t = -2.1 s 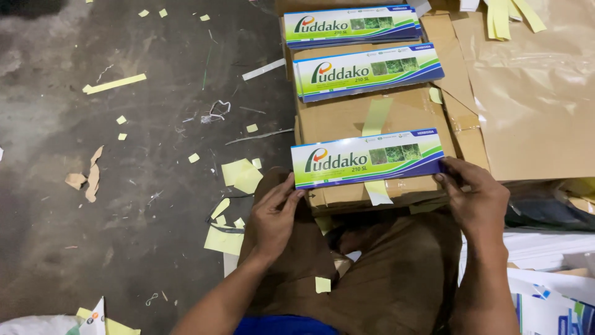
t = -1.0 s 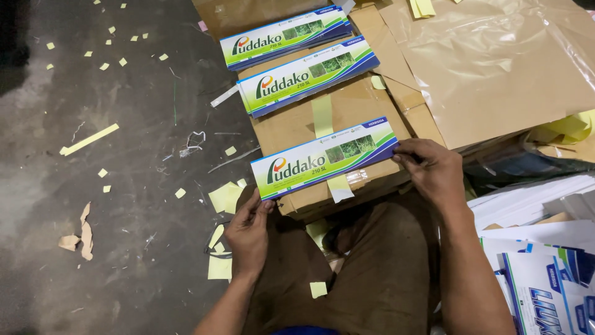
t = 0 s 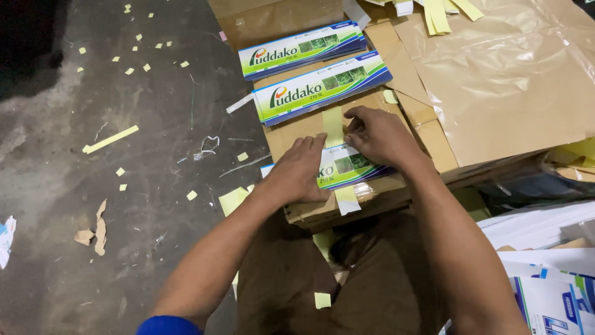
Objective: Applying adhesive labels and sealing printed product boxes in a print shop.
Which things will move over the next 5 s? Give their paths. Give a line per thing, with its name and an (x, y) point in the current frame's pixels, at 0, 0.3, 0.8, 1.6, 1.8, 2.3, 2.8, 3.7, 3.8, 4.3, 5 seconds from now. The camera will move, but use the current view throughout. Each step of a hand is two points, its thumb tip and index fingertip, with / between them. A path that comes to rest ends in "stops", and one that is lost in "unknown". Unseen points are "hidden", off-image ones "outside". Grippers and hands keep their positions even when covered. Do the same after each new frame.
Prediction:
yellow and white paper strip: (334, 132) (330, 133) (325, 135) (325, 135) (325, 135) (325, 135) (325, 135) (332, 139) (331, 152) (333, 162) (327, 166)
left hand: (327, 195)/(322, 133) (328, 195)/(323, 128) (322, 191)/(321, 150) (321, 194)/(320, 155) (322, 192)/(320, 154) (327, 179)/(321, 164) (323, 194)/(321, 168) (329, 160)/(319, 136) (323, 159)/(324, 127) (320, 185)/(327, 167) (322, 187)/(331, 173)
right hand: (348, 138)/(348, 116) (337, 140)/(338, 132) (372, 147)/(359, 130) (398, 176)/(406, 152) (399, 175)/(403, 156) (359, 206)/(344, 188) (361, 211)/(345, 186) (363, 209)/(348, 195) (364, 209)/(349, 196) (362, 205)/(346, 191) (358, 206)/(339, 192)

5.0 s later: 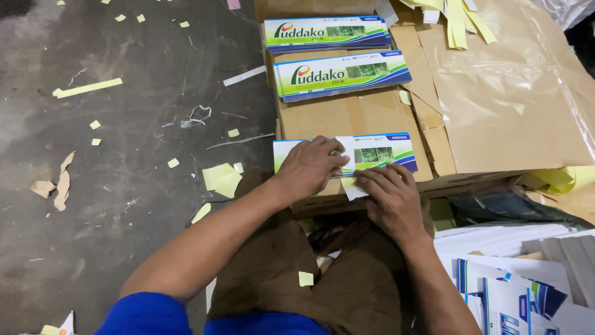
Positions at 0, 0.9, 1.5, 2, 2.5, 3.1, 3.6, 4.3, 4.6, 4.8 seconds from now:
stack of Puddako labels: (346, 155) (344, 160) (342, 159) (340, 157) (342, 156) (343, 160) (348, 157) (368, 156) (424, 136) (480, 119)
yellow and white paper strip: (346, 153) (346, 158) (345, 158) (343, 155) (344, 154) (348, 160) (350, 156) (367, 156) (421, 135) (475, 118)
left hand: (337, 173)/(348, 161) (345, 180)/(341, 170) (341, 175)/(334, 171) (343, 169)/(334, 168) (345, 172)/(343, 160) (314, 151)/(299, 126) (288, 157)/(284, 150) (297, 160)/(290, 143) (357, 107)/(355, 98) (429, 75)/(425, 72)
right hand: (372, 196)/(358, 180) (361, 172)/(365, 164) (353, 162)/(360, 157) (351, 158)/(359, 153) (350, 153)/(360, 154) (396, 146)/(411, 131) (402, 157)/(422, 149) (427, 172)/(435, 159) (472, 168)/(479, 158) (510, 165)/(517, 159)

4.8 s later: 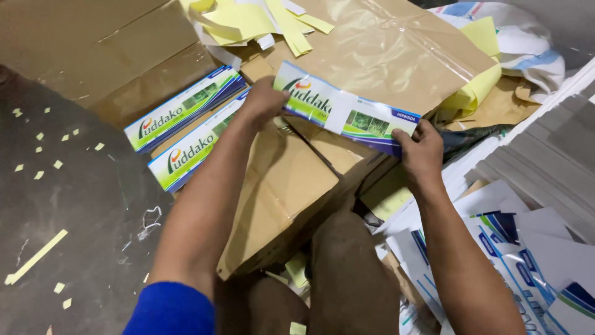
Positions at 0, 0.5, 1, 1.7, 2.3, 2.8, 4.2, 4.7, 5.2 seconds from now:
stack of Puddako labels: (344, 110) (368, 89) (361, 85) (372, 94) stops
yellow and white paper strip: (340, 111) (365, 89) (357, 83) (365, 89) stops
yellow and white paper strip: hidden hidden (286, 23) (281, 16) outside (264, 190) (262, 207) (268, 217) (268, 217)
stack of Puddako labels: (209, 138) (209, 138) (209, 138) (209, 138) (209, 138) (209, 138) (219, 136) (195, 104) (216, 214)
left hand: (288, 92)/(287, 90) (350, 99)/(362, 74) (329, 88)/(334, 71) (303, 62)/(303, 60) (307, 33)/(310, 26) (280, 258)/(279, 240) (160, 153)/(174, 159) (151, 115)/(155, 109) (133, 240)/(151, 219)
right hand: (395, 131)/(399, 121) (407, 113)/(409, 117) (403, 126)/(437, 116) (307, 193)/(319, 174) (312, 188)/(315, 176) (306, 201)/(308, 188) (272, 252)/(267, 236) (279, 241)/(271, 219) (320, 200)/(298, 190)

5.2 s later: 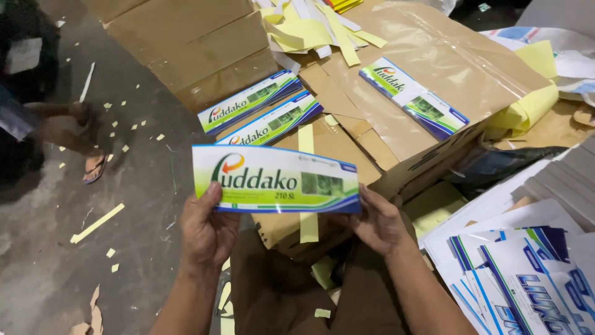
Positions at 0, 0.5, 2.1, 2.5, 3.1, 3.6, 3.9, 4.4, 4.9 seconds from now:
stack of Puddako labels: (277, 180) (307, 187) (321, 255) (306, 263) (304, 268) (302, 272) (303, 267) (324, 239) (292, 207)
left hand: (213, 186)/(227, 173) (249, 210)/(245, 200) (256, 286)/(246, 272) (258, 285)/(256, 275) (260, 286)/(262, 281) (255, 290)/(249, 278) (251, 287)/(245, 273) (264, 249)/(261, 233) (237, 229)/(238, 215)
right hand: (365, 187)/(345, 179) (359, 183)/(358, 168) (371, 270)/(375, 261) (355, 260)/(360, 249) (356, 267)/(359, 258) (358, 272)/(362, 262) (365, 268)/(374, 256) (382, 240)/(391, 222) (344, 192)/(348, 174)

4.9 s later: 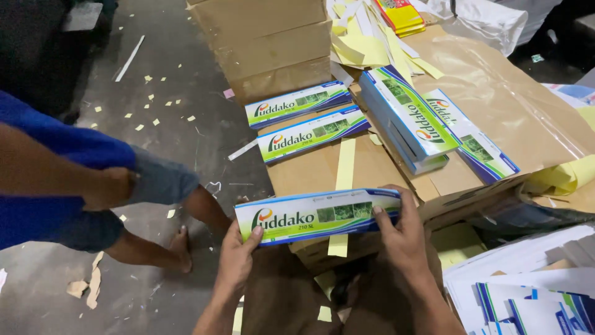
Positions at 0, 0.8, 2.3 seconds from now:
stack of Puddako labels: (318, 215) (312, 222) (423, 233)
left hand: (261, 228)/(262, 214) (225, 223)/(250, 222) (361, 230)/(381, 219)
right hand: (376, 207)/(383, 191) (376, 211)/(376, 196) (421, 214)/(402, 198)

